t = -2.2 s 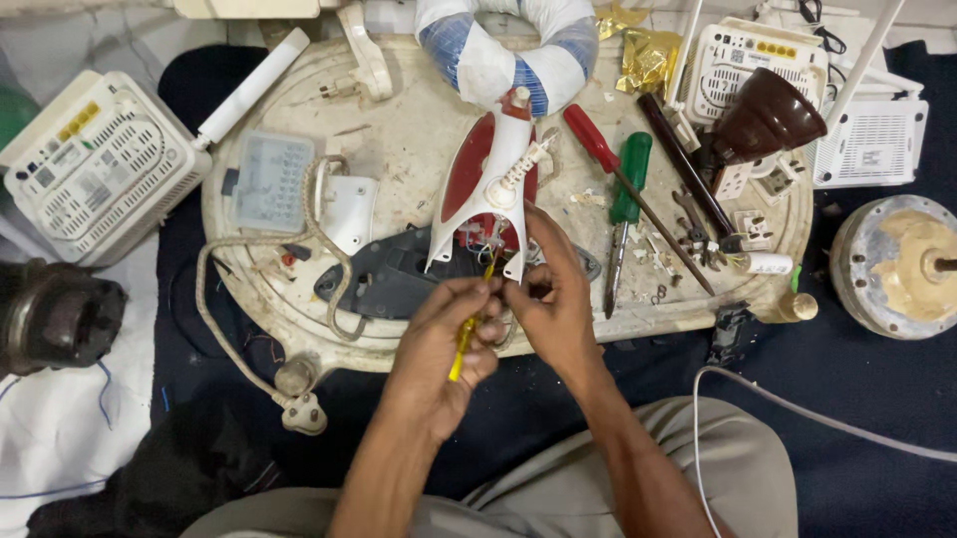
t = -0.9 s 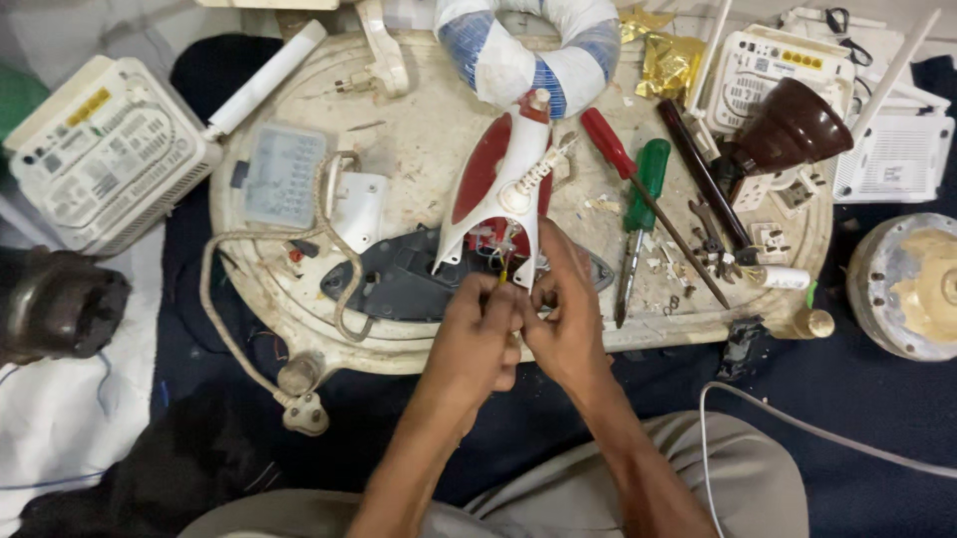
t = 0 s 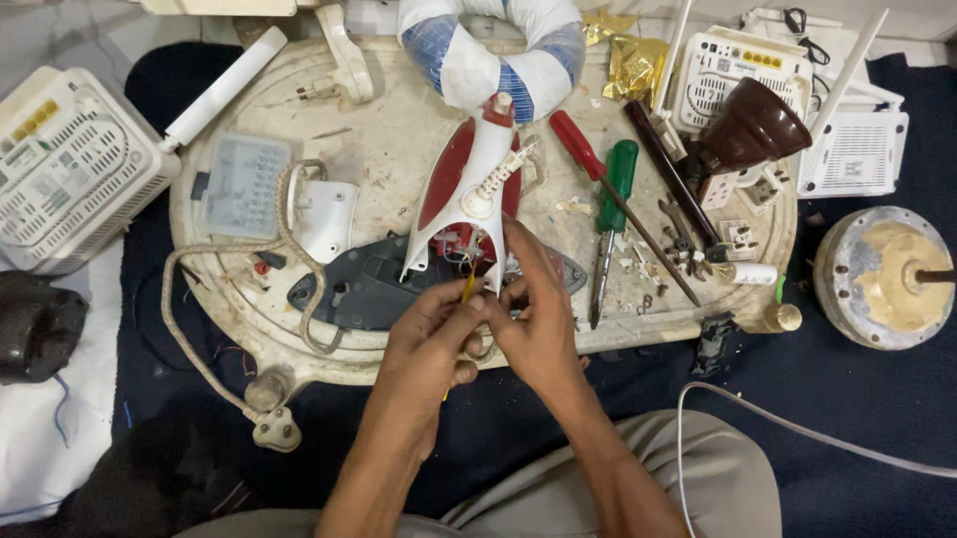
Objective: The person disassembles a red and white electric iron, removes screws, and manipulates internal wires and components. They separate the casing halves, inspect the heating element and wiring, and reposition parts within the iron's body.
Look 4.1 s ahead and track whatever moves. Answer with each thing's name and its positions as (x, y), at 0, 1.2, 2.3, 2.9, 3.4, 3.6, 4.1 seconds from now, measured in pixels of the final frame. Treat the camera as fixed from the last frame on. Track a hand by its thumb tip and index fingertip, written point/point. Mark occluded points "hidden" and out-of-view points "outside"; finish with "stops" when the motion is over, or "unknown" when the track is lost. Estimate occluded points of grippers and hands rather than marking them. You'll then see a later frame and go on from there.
yellow tester screwdriver: (467, 296) (483, 283) (476, 283) (481, 289) (488, 283) (485, 292) (493, 350)
left hand: (476, 302)/(484, 290) (482, 297)/(499, 313) (482, 303)/(472, 310) (491, 304)/(477, 317) (483, 294)/(482, 293) (484, 292)/(484, 289) (450, 275)/(417, 236)
right hand: (490, 303)/(507, 219) (507, 301)/(519, 222) (501, 307)/(514, 227) (499, 305)/(521, 228) (509, 318)/(487, 317) (493, 339)/(477, 335) (496, 343)/(476, 336)

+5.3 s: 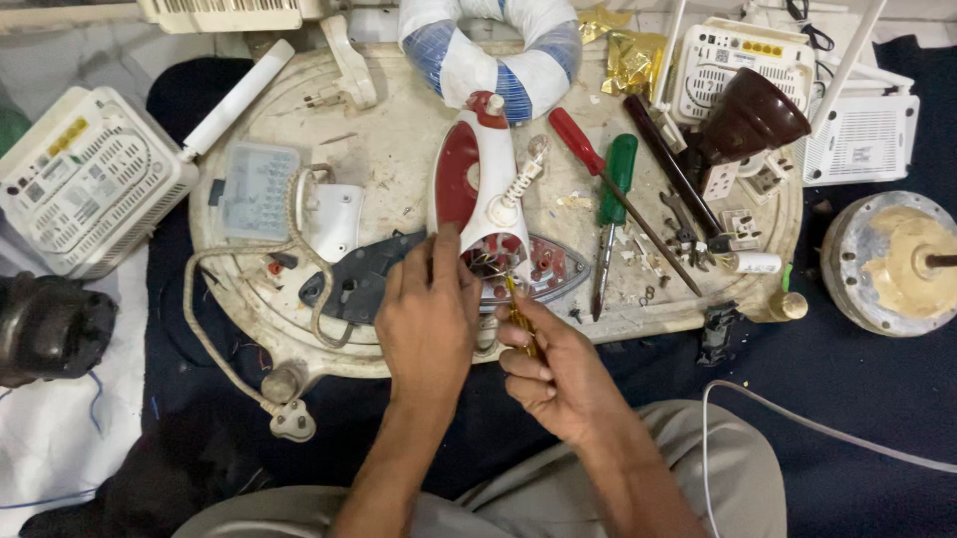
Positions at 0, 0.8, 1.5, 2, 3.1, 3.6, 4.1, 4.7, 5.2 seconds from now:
yellow tester screwdriver: (519, 315) (523, 291) (537, 313) (534, 303) (529, 328) (489, 369) (505, 375) (525, 382) (525, 382)
left hand: (467, 277)/(447, 227) (470, 279)/(458, 224) (461, 270)/(452, 219) (461, 266)/(450, 215) (473, 263)/(450, 219) (475, 345)/(463, 324) (503, 363)/(489, 352) (495, 314)/(471, 302) (442, 290)/(452, 285)
right hand: (527, 301)/(513, 323) (519, 290)/(506, 318) (533, 285)/(524, 306) (521, 292)/(526, 296) (532, 288)/(516, 303) (489, 361)/(491, 347) (515, 366)/(516, 348) (510, 277)/(533, 222) (506, 275)/(522, 220)

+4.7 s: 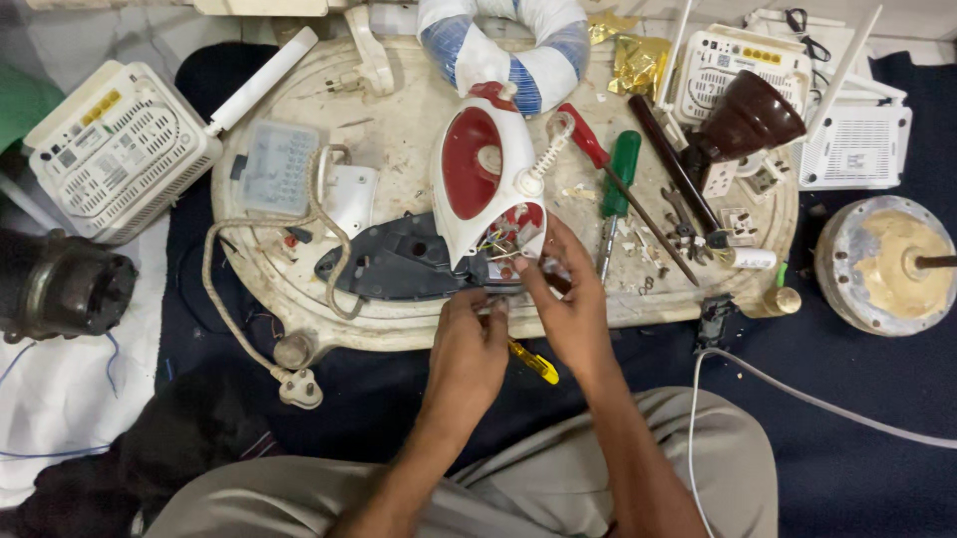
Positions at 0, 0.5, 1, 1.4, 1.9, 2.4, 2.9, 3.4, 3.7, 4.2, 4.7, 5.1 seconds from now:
red and white iron housing: (486, 175) (492, 181) (525, 187) (534, 187) (547, 190) (551, 184) (560, 184) (563, 187) (572, 184) (580, 177) (590, 207) (592, 216)
dark gray plastic iron cover plate: (398, 259) (396, 265) (390, 256) (398, 261) (411, 260) (415, 255) (413, 244) (423, 243) (428, 230) (415, 221) (424, 215) (424, 216)
left hand: (503, 302)/(480, 291) (453, 275)/(463, 272) (443, 244)/(453, 231) (465, 269)/(438, 248) (458, 289)/(416, 275) (421, 280)/(423, 293) (448, 277)/(421, 252) (425, 250)/(434, 250) (430, 239)/(451, 243) (446, 248)/(435, 229) (440, 236)/(423, 228) (452, 244)/(439, 224)
right hand: (519, 265)/(544, 213) (516, 262)/(533, 210) (561, 231)/(545, 210) (548, 235)/(540, 217) (556, 243)/(564, 233) (552, 244)/(560, 236) (583, 231)/(578, 216) (587, 242)/(578, 214) (607, 265)/(595, 222) (599, 266)/(591, 232) (608, 267)/(591, 240) (596, 282)/(582, 273)

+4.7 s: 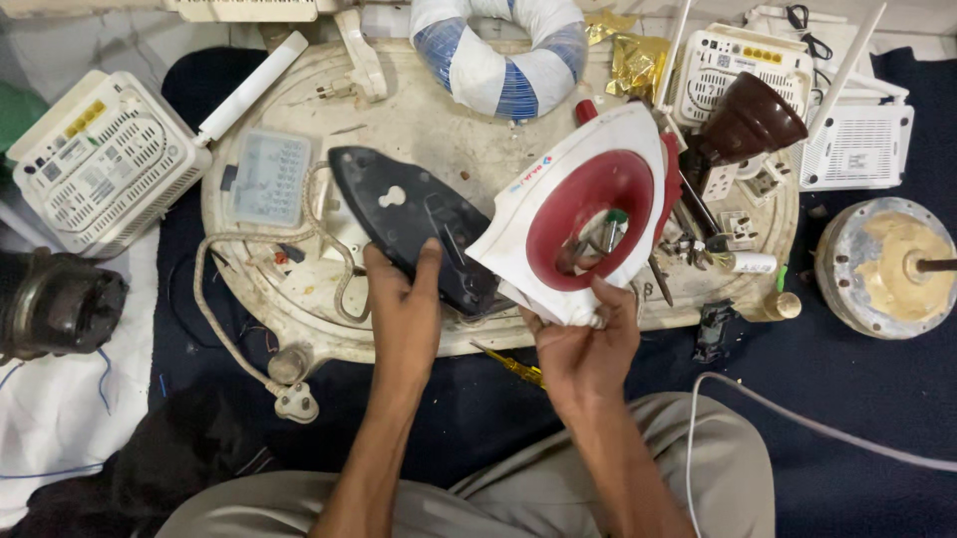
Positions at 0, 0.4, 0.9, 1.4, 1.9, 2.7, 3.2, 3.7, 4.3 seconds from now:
red and white iron housing: (583, 214) (585, 224) (588, 207) (589, 230) (575, 249) (590, 257) (608, 200) (603, 225) (611, 214)
dark gray plastic iron cover plate: (413, 224) (411, 226) (399, 246) (418, 243) (442, 241) (518, 243) (483, 220) (529, 243) (507, 343)
left hand: (431, 244)/(413, 235) (443, 251)/(430, 231) (450, 250)/(447, 240) (471, 251)/(468, 239) (485, 256)/(474, 258) (490, 308)/(502, 252) (504, 280)/(494, 258) (518, 315)/(519, 256) (448, 232)/(424, 199)
right hand: (602, 275)/(585, 246) (590, 290)/(577, 280) (612, 274)/(592, 243) (618, 274)/(552, 261) (532, 303)/(487, 328) (565, 239)/(567, 253) (581, 252)/(597, 225) (593, 272)/(610, 254) (594, 288)/(631, 232)

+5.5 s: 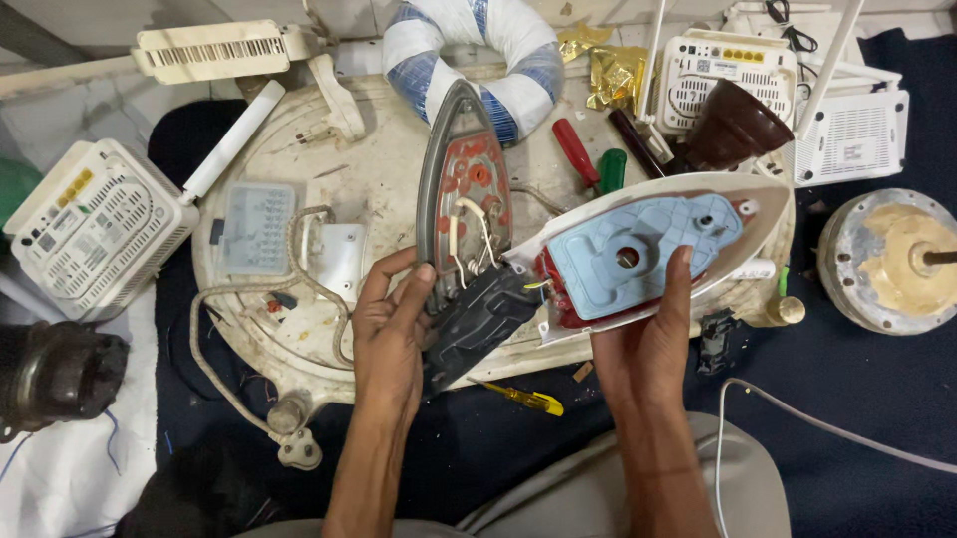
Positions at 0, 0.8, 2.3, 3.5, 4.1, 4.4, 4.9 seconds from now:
red and white iron housing: (643, 250) (586, 274) (578, 247) (495, 241) (575, 331) (574, 306) (615, 287)
dark gray plastic iron cover plate: (478, 324) (470, 309) (513, 323) (527, 348) (506, 398) (522, 372) (513, 360)
metal iron soleplate with heating element: (465, 194) (434, 198) (476, 188) (411, 178) (450, 189) (437, 183) (412, 187)
left hand: (427, 269)/(429, 252) (398, 266)/(394, 248) (413, 278)/(407, 250) (357, 253)/(359, 232) (387, 269)/(390, 249) (382, 259)/(386, 238) (379, 251)/(377, 233)
right hand: (688, 254)/(654, 221) (442, 360)/(435, 310) (550, 333)/(559, 264) (515, 288)/(506, 227) (525, 318)/(523, 248) (523, 287)/(538, 215) (516, 345)/(531, 318)

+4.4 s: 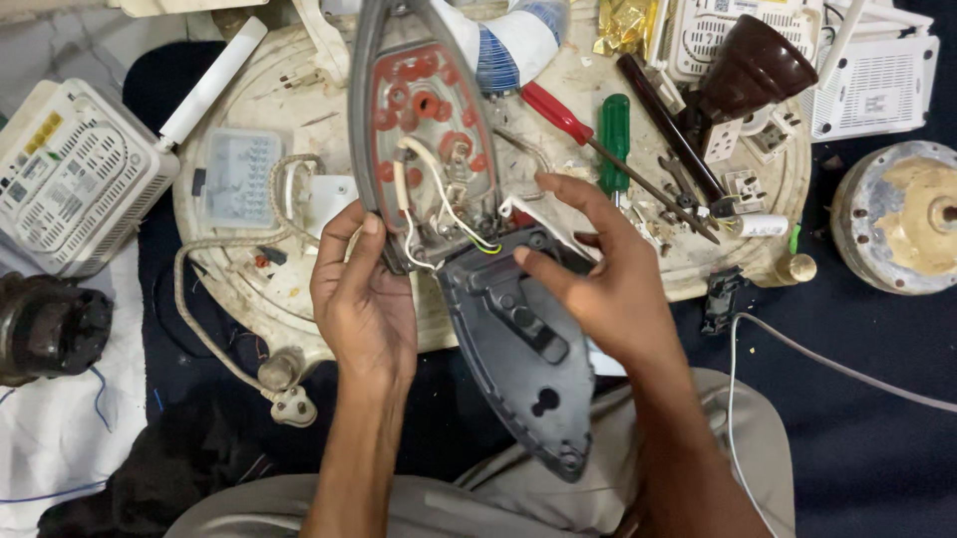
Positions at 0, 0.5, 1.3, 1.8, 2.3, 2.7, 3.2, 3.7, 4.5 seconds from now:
red and white iron housing: (576, 276) (620, 257) stops
dark gray plastic iron cover plate: (519, 347) (510, 334) (530, 340) (399, 221) (419, 228) (395, 223) (394, 216) (393, 216) (406, 211)
metal iron soleplate with heating element: (423, 138) (400, 144) (396, 169) stops
left hand: (370, 225)/(374, 203) (368, 217)/(366, 198) (472, 384)/(485, 284) (425, 250)/(418, 232) (448, 261)/(430, 232) (417, 251)/(406, 234) (416, 244)/(411, 229) (415, 241)/(418, 229) (422, 241)/(408, 219)
right hand: (521, 257)/(539, 177) (514, 318)/(530, 289) (534, 305)/(535, 285) (531, 273)/(543, 224) (509, 247)/(514, 223) (515, 253)/(517, 239) (517, 244)/(538, 222) (498, 253)/(501, 234) (519, 263)/(517, 248)

